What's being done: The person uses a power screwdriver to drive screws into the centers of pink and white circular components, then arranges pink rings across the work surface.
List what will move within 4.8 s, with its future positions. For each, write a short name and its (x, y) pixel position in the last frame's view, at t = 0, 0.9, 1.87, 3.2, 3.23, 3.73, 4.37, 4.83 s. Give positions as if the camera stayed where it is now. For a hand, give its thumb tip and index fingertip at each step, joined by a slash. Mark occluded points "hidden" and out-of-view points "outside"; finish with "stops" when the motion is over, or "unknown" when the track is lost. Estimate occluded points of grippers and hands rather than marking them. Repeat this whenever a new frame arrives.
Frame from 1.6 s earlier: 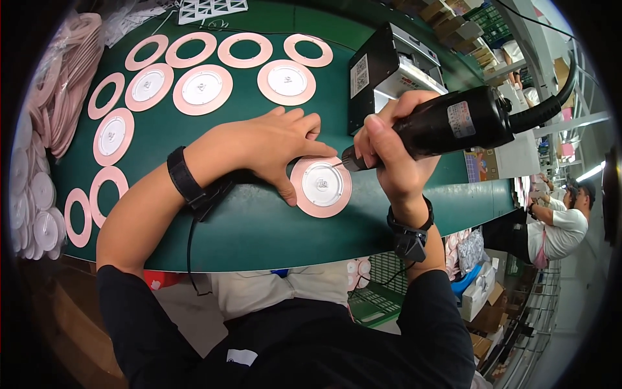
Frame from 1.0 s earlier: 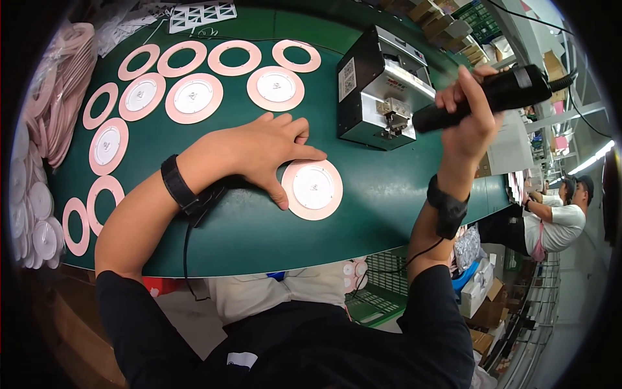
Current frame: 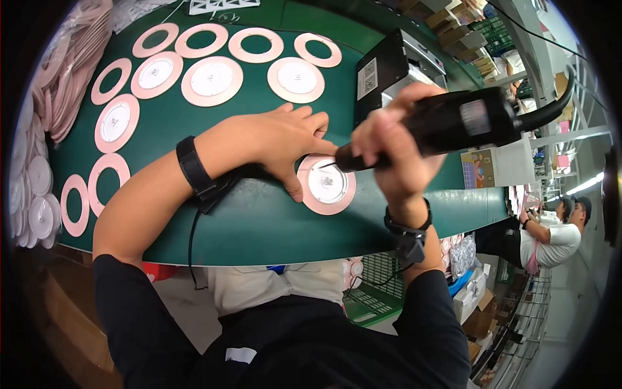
black power screwdriver: (434, 127) (499, 135) (442, 183) (437, 209) (439, 208) (435, 205) (429, 176) (480, 272)
left hand: (290, 197)/(327, 158) (289, 196)/(334, 153) (289, 196)/(337, 157) (290, 195)/(336, 153) (291, 194)/(336, 153) (291, 198)/(333, 154) (315, 235)/(316, 180) (312, 137)/(298, 77)
right hand: (398, 113)/(422, 85) (487, 105)/(497, 97) (368, 175)/(405, 148) (365, 207)/(411, 172) (368, 207)/(413, 172) (358, 194)/(400, 172) (389, 175)/(422, 152) (479, 266)/(492, 246)

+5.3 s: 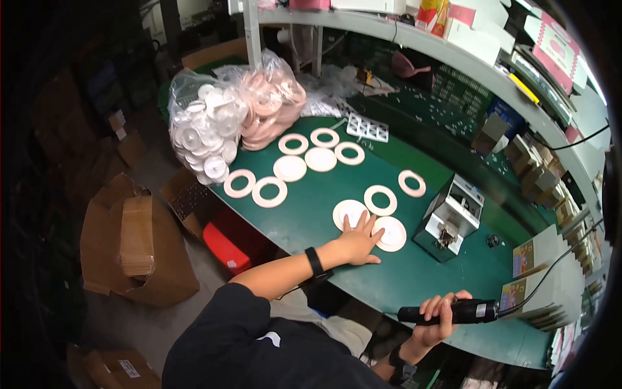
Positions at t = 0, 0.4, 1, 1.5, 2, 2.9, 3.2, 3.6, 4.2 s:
black power screwdriver: (449, 312) (477, 304) (491, 221) (451, 264) (438, 266) (493, 214) (467, 240) (450, 239) (453, 240)
pink and white disc: (388, 233) (384, 260) (387, 262) (387, 263) (387, 265) (389, 266) (390, 266) hidden hidden
pink and white disc: (350, 216) (350, 236) (363, 232) (361, 231) (359, 230) (362, 231) (363, 232) hidden hidden
left hand: (378, 262)/(382, 230) (368, 283)/(378, 258) (370, 279)/(379, 254) unknown
right hand: (447, 301)/(461, 293) (474, 293)/(491, 282) (473, 209)/(482, 207) (429, 252)/(445, 245) (411, 256)/(428, 253) (475, 202)/(484, 199) (447, 227)/(461, 223) (423, 230)/(438, 224) (426, 232)/(441, 227)

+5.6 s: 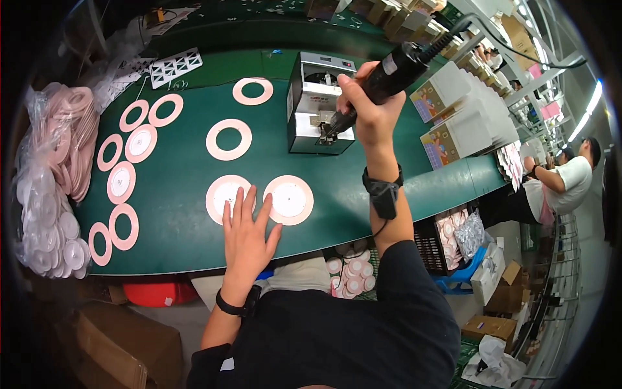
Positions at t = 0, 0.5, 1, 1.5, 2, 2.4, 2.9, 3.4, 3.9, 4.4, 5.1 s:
black power screwdriver: (381, 83) (322, 149) (313, 145) (403, 90) (355, 168) (339, 189) (336, 179) (419, 215) (384, 84) (340, 185) (336, 173)
pink and white disc: (289, 199) (275, 202) (276, 202) (276, 202) (274, 202) (272, 203) (275, 204) (361, 248) hidden hidden hidden
pink and white disc: (230, 199) (232, 199) (232, 199) (232, 198) (231, 198) (232, 198) (231, 198) (231, 200) (254, 199) (269, 201) hidden
right hand: (343, 82)/(359, 71) (276, 160)/(293, 139) (269, 160)/(286, 144) (366, 79)/(382, 65) (318, 168)/(333, 146) (296, 195)/(308, 176) (295, 190)/(308, 169) (417, 203)/(438, 172) (362, 74)/(375, 64) (302, 187)/(316, 166) (304, 174)/(318, 156)

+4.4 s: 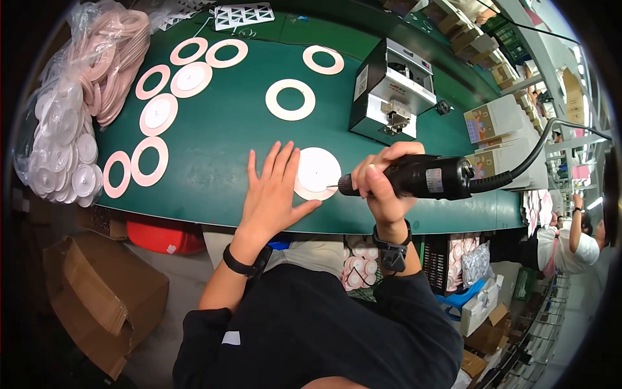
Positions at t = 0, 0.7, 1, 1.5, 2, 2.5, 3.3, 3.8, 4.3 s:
black power screwdriver: (409, 178) (406, 165) (477, 109) (423, 144) (389, 130) (464, 130) (379, 130) (363, 122) (465, 96)
right hand: (371, 168)/(390, 152) (375, 157)/(394, 143) (455, 84)/(469, 77) (395, 128)/(414, 115) (347, 128)/(366, 118) (434, 103)/(452, 84) (334, 124)/(351, 108) (319, 121)/(338, 104) (446, 77)/(459, 75)

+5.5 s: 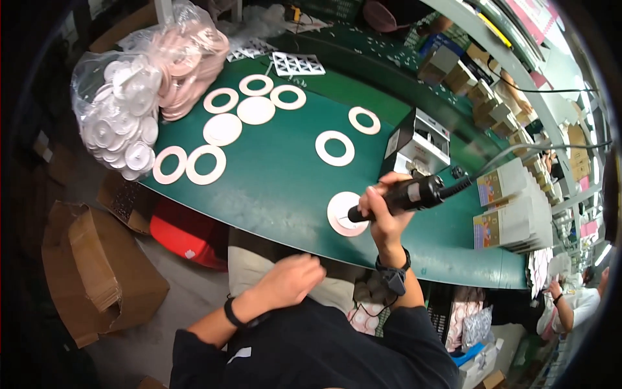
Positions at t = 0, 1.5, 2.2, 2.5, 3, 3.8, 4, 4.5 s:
black power screwdriver: (399, 197) (447, 229) (440, 229) (435, 220) (441, 219) (446, 223) (443, 221) (501, 260)
pink and white disc: (256, 110) (256, 110) (256, 110) (256, 110) (256, 110) (291, 166) (311, 190) (328, 202)
pink and white disc: (223, 129) (223, 129) (223, 129) (223, 129) (223, 129) (247, 173) (266, 187) (269, 186)
left hand: (316, 285)/(316, 273) (319, 313)/(321, 307) (292, 309)/(295, 307) (287, 308)/(296, 306) (249, 187)/(246, 168) (298, 212)/(286, 175) (318, 240)/(312, 202) (368, 277)/(384, 245)
right hand: (367, 190)/(384, 178) (432, 218)/(444, 212) (421, 219)/(434, 210) (417, 209)/(431, 200) (423, 208)/(438, 200) (427, 211)/(441, 204) (424, 210)/(437, 201) (493, 253)/(507, 237)

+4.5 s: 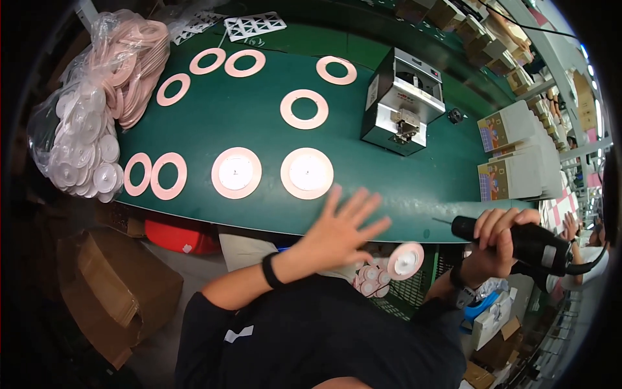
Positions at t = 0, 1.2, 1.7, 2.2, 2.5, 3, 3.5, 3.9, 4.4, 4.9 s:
black power screwdriver: (511, 241) (463, 115) (420, 170) (414, 167) (481, 126) (440, 146) (399, 131) (454, 132) (458, 129) (480, 115)
pink and white disc: (307, 173) (335, 180) hidden hidden hidden hidden hidden (337, 180) (338, 180) hidden
left hand: (364, 250)/(377, 214) (332, 206)/(319, 164) unknown
right hand: (502, 232)/(520, 212) (437, 99)/(450, 94) (384, 162)/(400, 148) (375, 160)/(388, 149) (453, 105)/(468, 85) (414, 132)/(427, 112) (359, 130)/(374, 118) (420, 112)/(437, 97) (432, 109)/(443, 103) (461, 91)/(473, 86)

